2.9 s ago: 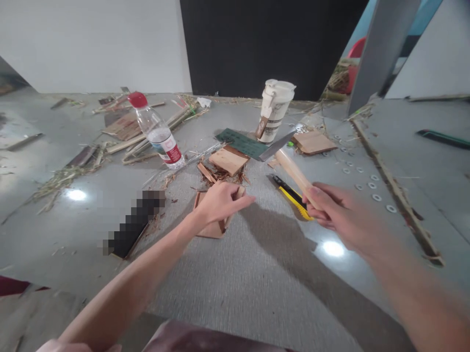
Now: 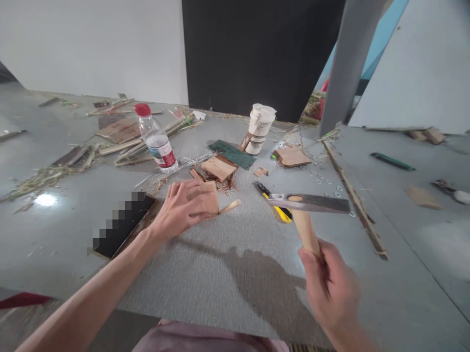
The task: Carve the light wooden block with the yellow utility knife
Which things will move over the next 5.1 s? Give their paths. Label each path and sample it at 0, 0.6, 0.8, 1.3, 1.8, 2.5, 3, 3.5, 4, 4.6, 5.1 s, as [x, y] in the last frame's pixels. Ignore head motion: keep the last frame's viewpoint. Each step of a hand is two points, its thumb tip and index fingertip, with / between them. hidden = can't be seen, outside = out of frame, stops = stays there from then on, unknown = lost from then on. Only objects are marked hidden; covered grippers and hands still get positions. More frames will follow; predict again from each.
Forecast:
wooden-handled hammer: [306, 232] [303, 224] [276, 225] [275, 228] [271, 241] [270, 227] [276, 219] [266, 224] [315, 205] [289, 203] [316, 195]
right hand: [302, 250]/[298, 245] [300, 246]/[295, 244] [292, 248]/[288, 245] [293, 248]/[291, 248] [284, 256]/[278, 249] [282, 247]/[279, 241] [293, 244]/[288, 248] [284, 246]/[280, 239] [317, 230]/[303, 232] [302, 225]/[298, 231] [316, 223]/[308, 227]

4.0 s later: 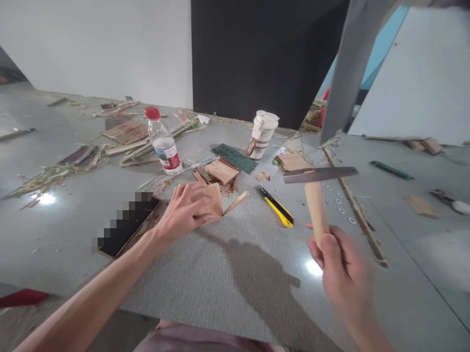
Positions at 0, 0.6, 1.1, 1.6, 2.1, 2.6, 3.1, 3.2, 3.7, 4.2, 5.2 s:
wooden-handled hammer: [317, 210] [291, 207] [318, 200] [280, 212] [293, 204] [279, 215] [310, 200] [291, 211] [323, 195] [266, 228] [287, 211]
right hand: [319, 235]/[305, 236] [305, 229]/[300, 235] [318, 228]/[310, 232] [301, 227]/[302, 240] [304, 228]/[302, 238] [301, 232]/[299, 242] [309, 225]/[304, 236] [306, 227]/[301, 237] [311, 224]/[306, 236] [284, 239]/[293, 257] [301, 224]/[298, 238]

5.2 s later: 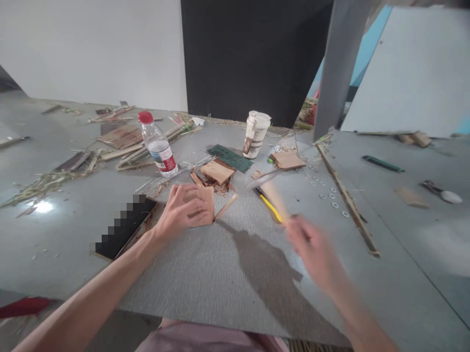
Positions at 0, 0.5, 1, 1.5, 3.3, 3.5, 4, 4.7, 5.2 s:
light wooden block: [201, 206] [200, 206] [193, 208] [190, 205] [194, 207] [195, 205] [186, 191] [183, 199] [182, 198]
wooden-handled hammer: [279, 205] [264, 214] [258, 202] [261, 205] stops
small wooden-handled chisel: [225, 207] [216, 198] [216, 198] [216, 198] [216, 198] [216, 198] [216, 198] [216, 181] [210, 187]
left hand: [205, 209]/[203, 208] [205, 208]/[203, 208] [193, 194]/[189, 197] [185, 188]/[179, 191] [191, 189]/[183, 192] [192, 190]/[183, 187] [181, 187]/[174, 177] [170, 180]/[173, 179] [169, 178]/[170, 178]
right hand: [293, 218]/[291, 231] [276, 227]/[280, 243] [262, 208]/[257, 203] [216, 224]/[216, 220] [214, 231]/[220, 233] [214, 220]/[222, 235] [227, 197]/[227, 204] [216, 190]/[215, 188] [203, 191]/[209, 199]

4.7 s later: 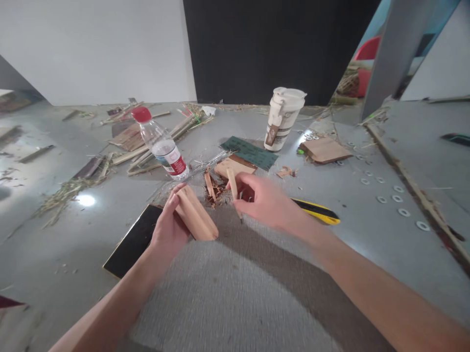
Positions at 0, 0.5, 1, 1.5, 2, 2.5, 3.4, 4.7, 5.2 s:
light wooden block: [195, 213] [194, 213] [193, 213] [192, 212] [188, 214] [188, 214] [210, 214] [217, 214] [217, 213]
small wooden-handled chisel: [234, 191] [228, 205] [224, 206] [223, 209] [218, 216] [207, 223] [252, 199] stops
left hand: [177, 192]/[183, 188] [175, 191]/[178, 189] [175, 190]/[179, 189] [174, 191]/[177, 191] [170, 189]/[172, 194] [173, 193]/[172, 196] [216, 214]/[202, 222] [206, 218]/[208, 219] unknown
right hand: [235, 202]/[233, 199] [218, 212]/[227, 223] [215, 214]/[223, 224] [217, 217]/[224, 228] [208, 226]/[216, 237] [208, 232]/[219, 232] [243, 191]/[249, 210] [247, 204]/[250, 215] [246, 203]/[245, 213]

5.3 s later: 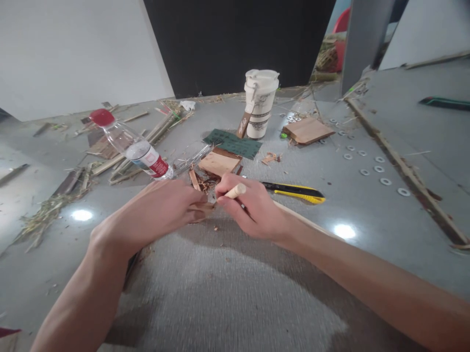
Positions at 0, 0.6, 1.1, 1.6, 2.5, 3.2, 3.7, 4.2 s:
light wooden block: [200, 210] [190, 241] [251, 222] [253, 226] [257, 232] [252, 220] [259, 241] [248, 249]
small wooden-handled chisel: [233, 193] [216, 201] stops
left hand: [206, 210]/[195, 218] [200, 235]/[206, 227] [260, 215]/[262, 212] [248, 209]/[244, 219] unknown
right hand: [221, 198]/[222, 206] [232, 183]/[231, 180] [253, 228]/[260, 230] [255, 241]/[265, 240] [256, 242]/[265, 242] [258, 224]/[269, 228] [286, 187]/[285, 184] [287, 198]/[288, 194]

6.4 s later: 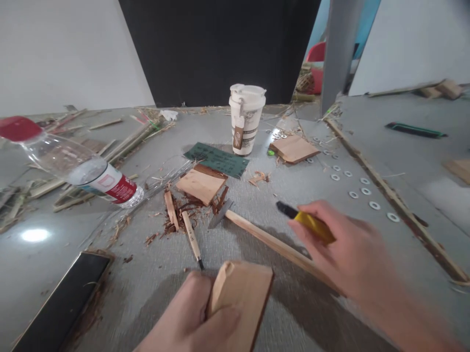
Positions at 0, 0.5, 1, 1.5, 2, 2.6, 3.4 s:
light wooden block: [239, 303] [230, 295] [227, 284] [227, 285] [230, 288] [230, 283] [226, 278]
yellow utility knife: [312, 225] [271, 284] [270, 290] [270, 293] [271, 277] [298, 254] [268, 299]
left hand: [231, 301]/[215, 312] [234, 293]/[213, 320] [236, 294]/[219, 322] [239, 295]/[227, 326] [234, 290]/[217, 321] [229, 292]/[209, 326] [221, 293]/[213, 324]
right hand: [297, 220]/[307, 222] [265, 290]/[264, 283] [265, 296]/[266, 289] [263, 295]/[260, 284] [264, 287]/[260, 267] [288, 258]/[287, 249] [263, 316]/[257, 292]

